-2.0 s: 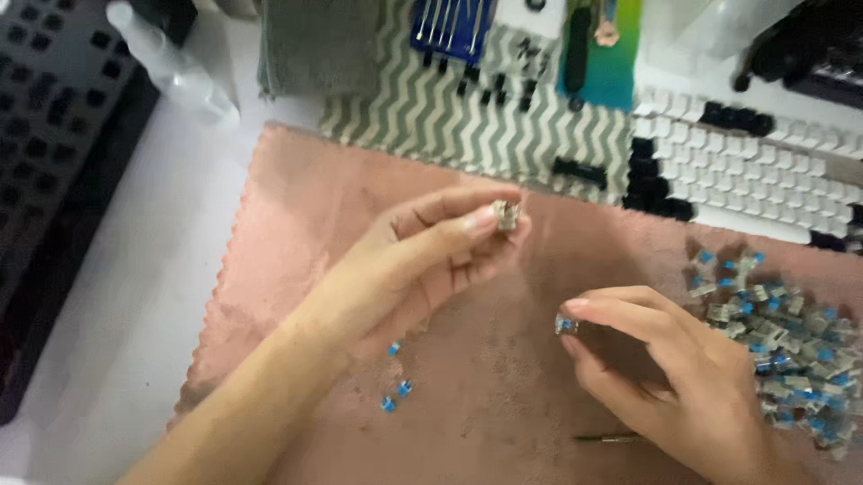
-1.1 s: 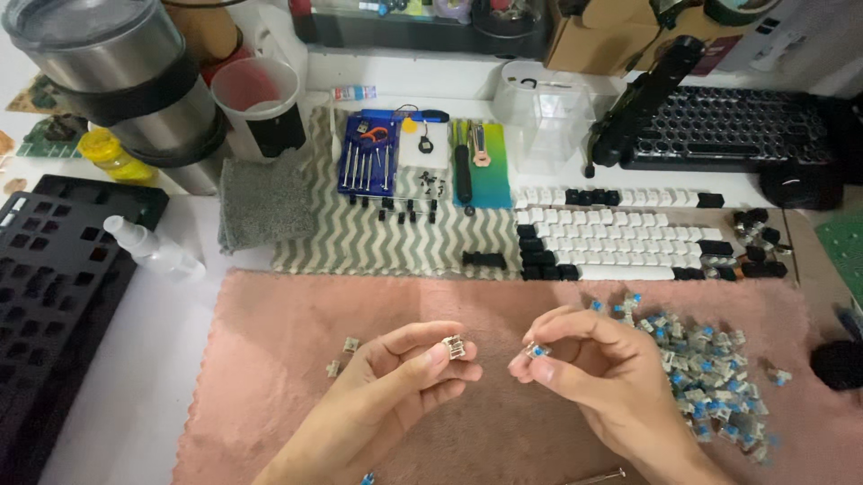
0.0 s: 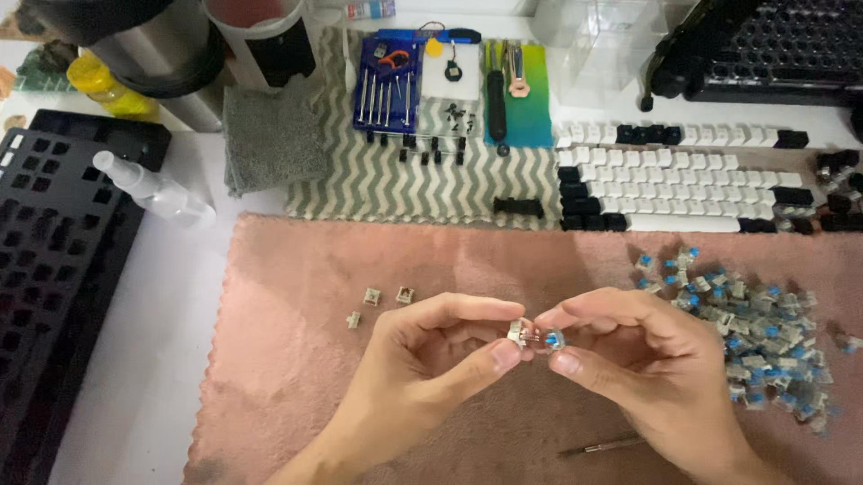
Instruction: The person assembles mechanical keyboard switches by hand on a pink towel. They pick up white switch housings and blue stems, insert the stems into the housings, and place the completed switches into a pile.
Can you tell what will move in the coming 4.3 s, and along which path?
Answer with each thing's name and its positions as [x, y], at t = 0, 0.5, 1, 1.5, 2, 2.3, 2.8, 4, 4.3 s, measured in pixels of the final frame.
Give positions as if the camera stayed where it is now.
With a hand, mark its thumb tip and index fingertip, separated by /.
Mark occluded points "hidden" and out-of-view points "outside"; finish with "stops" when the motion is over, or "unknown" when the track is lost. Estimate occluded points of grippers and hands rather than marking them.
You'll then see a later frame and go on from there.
white switch bottom housing: [519, 331] [525, 342] [528, 343] [530, 350] [533, 366] [538, 381] [535, 366] [540, 366] [528, 347]
clear switch top with blue stem: [553, 339] [542, 343] [542, 344] [541, 349] [544, 363] [548, 380] [545, 364] [550, 373] [542, 352]
left hand: [511, 354]/[522, 316] [523, 361]/[533, 329] [517, 359]/[517, 325] [523, 364]/[521, 342] [527, 374]/[530, 353] [529, 385]/[536, 371] [529, 375]/[533, 357] [534, 379]/[540, 359] [526, 362]/[528, 344]
right hand: [557, 363]/[566, 314] [541, 362]/[549, 340] [545, 360]/[547, 339] [551, 371]/[575, 344] [566, 373]/[572, 362] [581, 381]/[574, 377] [553, 378]/[568, 365] [549, 387]/[559, 362] [548, 374]/[541, 350]

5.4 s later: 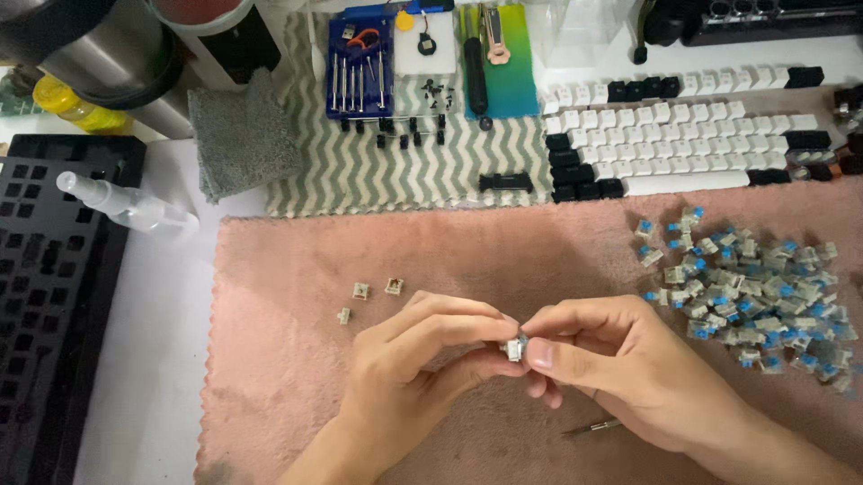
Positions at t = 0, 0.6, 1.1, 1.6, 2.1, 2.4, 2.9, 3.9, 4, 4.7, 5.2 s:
white switch bottom housing: [514, 349] [512, 355] [512, 357] [510, 355] [515, 367] [516, 361] [688, 298] [787, 319] [785, 316] hidden hidden
clear switch top with blue stem: [523, 346] [522, 355] [520, 355] hidden hidden hidden [704, 302] [808, 318] hidden hidden hidden
white switch bottom housing: [394, 286] [394, 286] [394, 286] [394, 286] [394, 286] [394, 286] [394, 286] [394, 286] [394, 286] [394, 286] [380, 252]
left hand: [513, 357]/[510, 331] [508, 354]/[512, 339] [504, 353]/[509, 339] [510, 357]/[512, 339] [496, 361]/[516, 345] [503, 362]/[521, 341] [401, 272]/[367, 230] [378, 243]/[371, 215] [376, 244]/[367, 218] [384, 306]/[387, 300] [379, 272]/[378, 259]
right hand: [530, 351]/[508, 355] [537, 361]/[510, 371] [532, 356]/[507, 368] [527, 354]/[517, 375] [526, 361]/[487, 347] [523, 361]/[499, 335] [682, 320]/[691, 304] [807, 328]/[821, 319] [804, 327]/[812, 324] [691, 256]/[684, 257] [421, 401]/[409, 388]

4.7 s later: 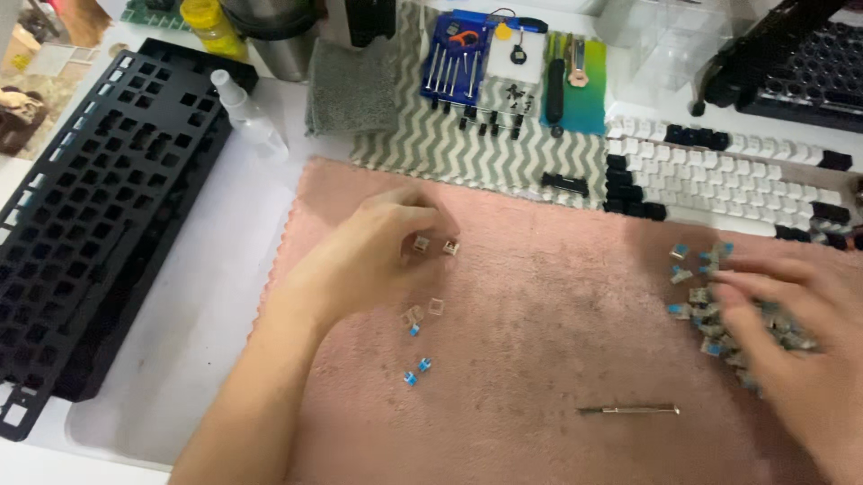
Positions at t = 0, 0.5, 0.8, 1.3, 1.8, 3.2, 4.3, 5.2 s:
white switch bottom housing: [450, 247] [454, 214] [448, 199] [478, 202] hidden hidden [544, 318] [548, 332]
clear switch top housing: [437, 307] [437, 307] hidden hidden hidden hidden [550, 301] [558, 319]
blue switch stem: [423, 364] [423, 364] [423, 364] [428, 371] hidden hidden [592, 290] [582, 305]
left hand: [447, 261]/[450, 256] [454, 227]/[457, 215] [446, 211]/[467, 189] [473, 214]/[486, 201] [480, 235]/[481, 219] [473, 229]/[472, 247] [542, 288]/[576, 297] [555, 298]/[583, 318]
right hand: [724, 280]/[718, 279] [466, 345]/[458, 331] [436, 322]/[433, 308] [423, 381]/[420, 372] [483, 351]/[482, 340] [487, 324]/[485, 322] [599, 298]/[597, 281] [596, 307]/[592, 290]

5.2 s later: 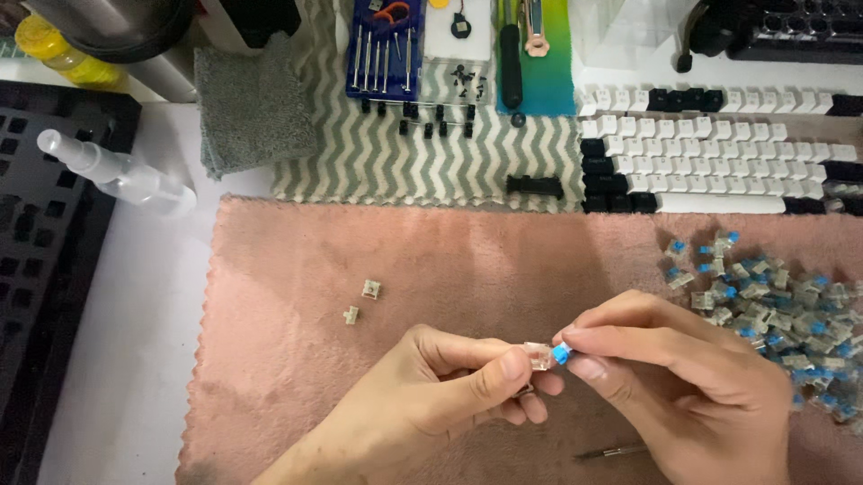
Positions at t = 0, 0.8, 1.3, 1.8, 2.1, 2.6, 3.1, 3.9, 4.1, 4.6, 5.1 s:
white switch bottom housing: [523, 391] [509, 370] [501, 357] [501, 361] [502, 363] [503, 367] [492, 353] [478, 332] [485, 340] [506, 372] [486, 338]
clear switch top housing: [537, 356] [531, 353] [532, 350] [539, 366] [542, 369] [541, 369] [527, 376] [497, 328] [506, 335] [530, 377] [500, 334]
blue switch stem: [561, 353] [554, 349] [540, 353] [545, 364] [548, 367] [548, 367] [532, 371] [498, 326] [507, 335] [530, 377] [498, 334]
left hand: [524, 363]/[563, 371] [528, 374]/[559, 355] [533, 384]/[534, 336] [543, 399]/[537, 349] [542, 394]/[538, 351] [545, 386]/[538, 356] [540, 395]/[541, 360] [522, 346]/[518, 320] [527, 359]/[525, 329] [552, 409]/[551, 375] [515, 362]/[522, 326]
right hand: [577, 362]/[569, 343] [568, 357]/[564, 340] [550, 365]/[556, 364] [556, 363]/[559, 384] [568, 375]/[570, 384] [565, 369]/[571, 391] [557, 375]/[578, 393] [598, 330]/[583, 312] [591, 336]/[583, 335] [562, 381]/[543, 372] [549, 363]/[577, 349]

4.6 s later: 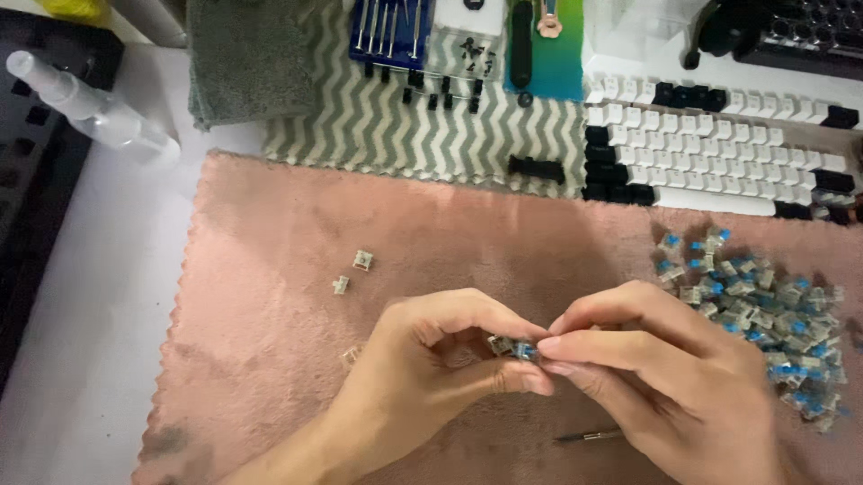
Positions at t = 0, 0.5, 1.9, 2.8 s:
white switch bottom housing: [500, 345] [482, 310] [587, 335] [572, 350]
clear switch top housing: [525, 350] [497, 306] [518, 340] [509, 352]
blue switch stem: [525, 350] [496, 306] [513, 339] [505, 352]
left hand: [544, 383]/[546, 349] [512, 333]/[520, 300] [528, 379]/[532, 318] [534, 390]/[524, 334]
right hand: [556, 357]/[537, 347] [543, 340]/[573, 326] [586, 362]/[583, 321] [573, 359]/[577, 338]

